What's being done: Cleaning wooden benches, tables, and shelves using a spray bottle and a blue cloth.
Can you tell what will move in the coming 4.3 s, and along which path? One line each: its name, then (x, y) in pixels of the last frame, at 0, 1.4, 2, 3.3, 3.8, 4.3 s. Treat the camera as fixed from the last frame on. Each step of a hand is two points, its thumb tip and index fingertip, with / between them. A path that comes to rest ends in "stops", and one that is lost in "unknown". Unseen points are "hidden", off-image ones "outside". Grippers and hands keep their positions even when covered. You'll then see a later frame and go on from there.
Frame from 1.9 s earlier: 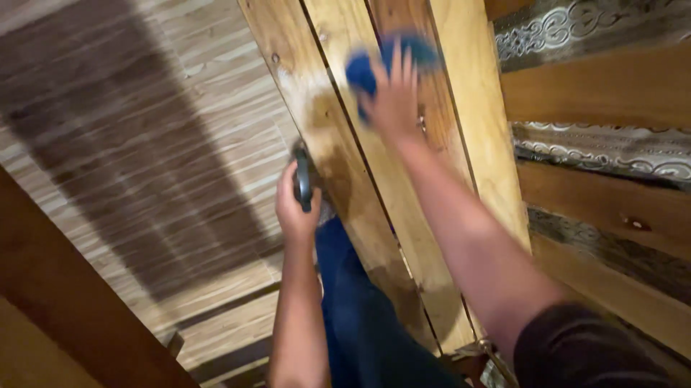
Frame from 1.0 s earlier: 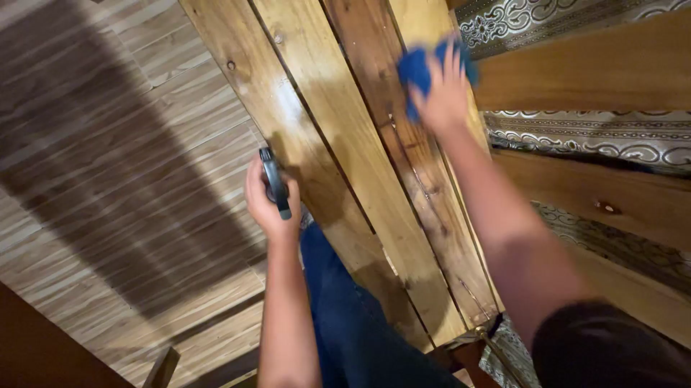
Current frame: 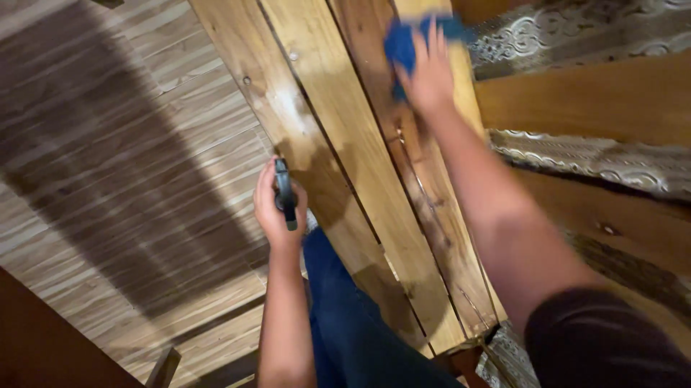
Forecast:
spray bottle with black trigger: (285, 194) (361, 301) (389, 320) (459, 299) (457, 280) (421, 296)
blue cloth: (421, 45) (472, 225) (469, 225) (473, 224) (472, 247) (473, 246)
left hand: (290, 183)/(271, 163) (369, 308)/(356, 286) (393, 327)/(389, 304) (463, 306)/(466, 282) (466, 286)/(457, 267) (431, 303)/(416, 284)
right hand: (398, 73)/(418, 37) (446, 235)/(475, 217) (444, 235)/(474, 216) (446, 237)/(470, 218) (457, 271)/(465, 244) (457, 272)/(468, 243)

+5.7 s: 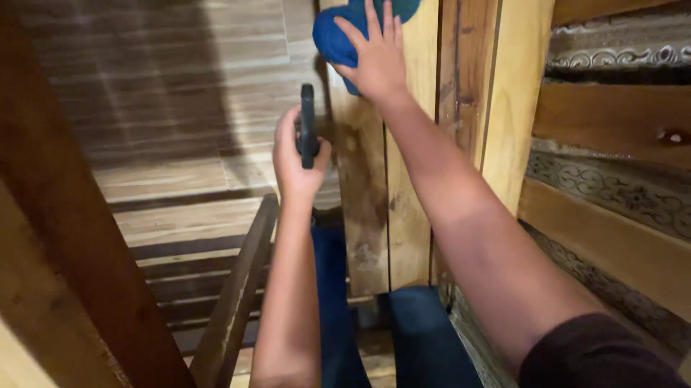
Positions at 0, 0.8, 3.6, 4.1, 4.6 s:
spray bottle with black trigger: (308, 131) (286, 111) (336, 164) (380, 236) (427, 267)
blue cloth: (356, 32) outside hidden (462, 241) (451, 287)
left hand: (321, 142)/(299, 108) (297, 123)/(276, 83) (346, 157)/(344, 129) (385, 243)/(402, 215) (444, 282)/(458, 255)
right hand: (338, 76)/(336, 27) (324, 21)/outside unknown

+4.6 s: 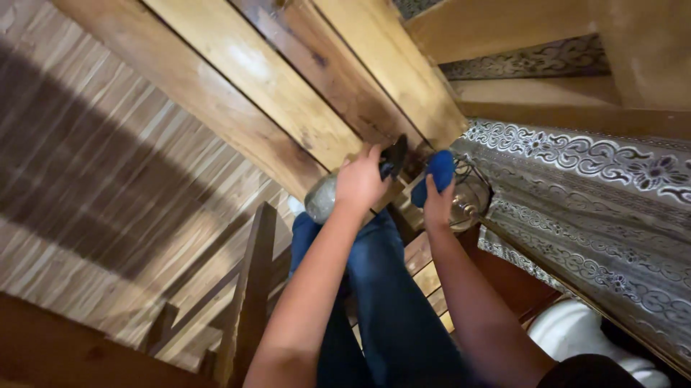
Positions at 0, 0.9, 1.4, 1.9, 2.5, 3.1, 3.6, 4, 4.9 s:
spray bottle with black trigger: (362, 178) (310, 228) (287, 242) (271, 204) (267, 203) (263, 202) (263, 202) (253, 200) (213, 188)
blue cloth: (435, 176) (435, 134) (428, 120) (420, 113) (412, 106) (426, 154) (411, 175) (400, 189) (337, 209)
left hand: (386, 179)/(380, 147) (316, 236)/(312, 210) (299, 250)/(291, 222) (284, 204)/(267, 183) (280, 208)/(263, 184) (271, 207)/(263, 182) (275, 204)/(258, 182) (265, 200)/(246, 177) (222, 184)/(198, 167)
right hand: (431, 173)/(445, 167) (425, 140)/(450, 125) (413, 136)/(425, 104) unknown

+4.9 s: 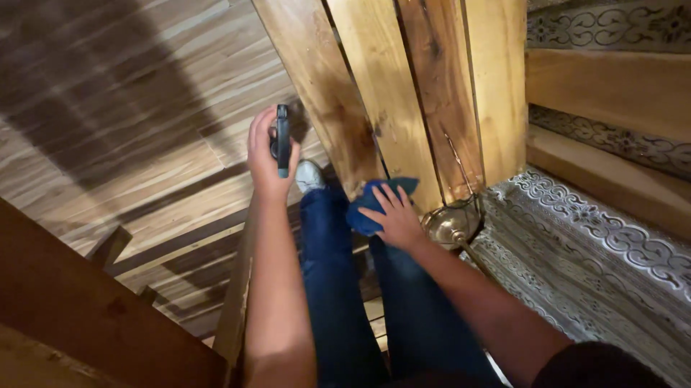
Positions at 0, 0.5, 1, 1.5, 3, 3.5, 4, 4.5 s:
spray bottle with black trigger: (281, 142) (263, 149) (292, 158) (288, 167) outside outside outside outside
blue cloth: (377, 204) (317, 89) (370, 216) (449, 185) (455, 264) (389, 364) outside outside
left hand: (290, 141)/(276, 114) (272, 144)/(249, 123) (300, 156)/(280, 133) (297, 164)/(281, 141) outside outside outside outside
right hand: (376, 235)/(359, 209) (320, 131)/(296, 98) (379, 247)/(356, 237) (456, 215)/(444, 194) (458, 256)/(428, 243) (422, 385)/(371, 324) outside outside

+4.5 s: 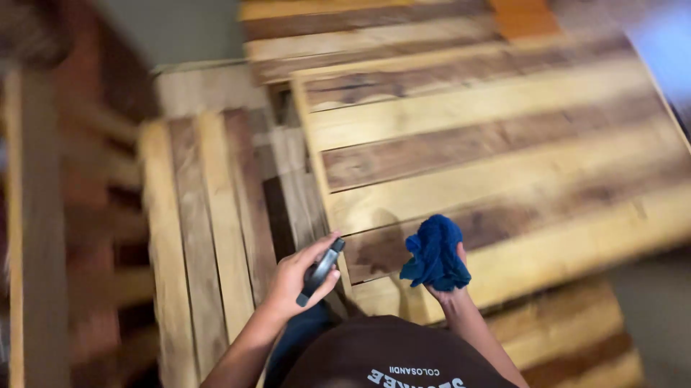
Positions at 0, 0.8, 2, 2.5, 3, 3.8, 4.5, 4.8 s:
spray bottle with black trigger: (321, 273) outside outside outside outside outside outside outside
blue cloth: (435, 254) (321, 298) (194, 338) outside outside outside outside outside
left hand: (333, 271)/(330, 237) outside outside outside outside outside outside outside
right hand: (463, 243)/(434, 222) (318, 280)/(297, 286) (176, 340)/(181, 335) outside outside outside outside outside

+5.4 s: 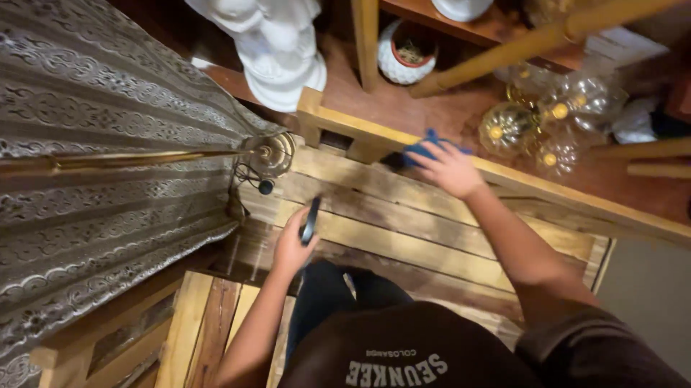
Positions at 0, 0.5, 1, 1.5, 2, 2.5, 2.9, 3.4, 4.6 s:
spray bottle with black trigger: (310, 224) (367, 187) (339, 204) (272, 255) (300, 246) (301, 250) (283, 249) (369, 242) (381, 245)
blue cloth: (431, 151) (527, 272) (479, 186) (340, 120) (452, 157) (339, 119) (348, 130) (530, 197) (512, 183)
left hand: (317, 235)/(306, 208) (375, 189)/(365, 166) (346, 207)/(334, 183) (284, 257)/(269, 236) (307, 255)/(301, 228) (304, 259)/(301, 233) (288, 257)/(284, 229) (373, 252)/(369, 226) (389, 247)/(379, 223)
right hand: (429, 175)/(417, 168) (520, 288)/(513, 265) (472, 209)/(455, 196) (325, 150)/(307, 135) (442, 183)/(422, 174) (325, 149)/(312, 131) (345, 152)/(334, 139) (517, 214)/(504, 201) (479, 202)/(464, 188)

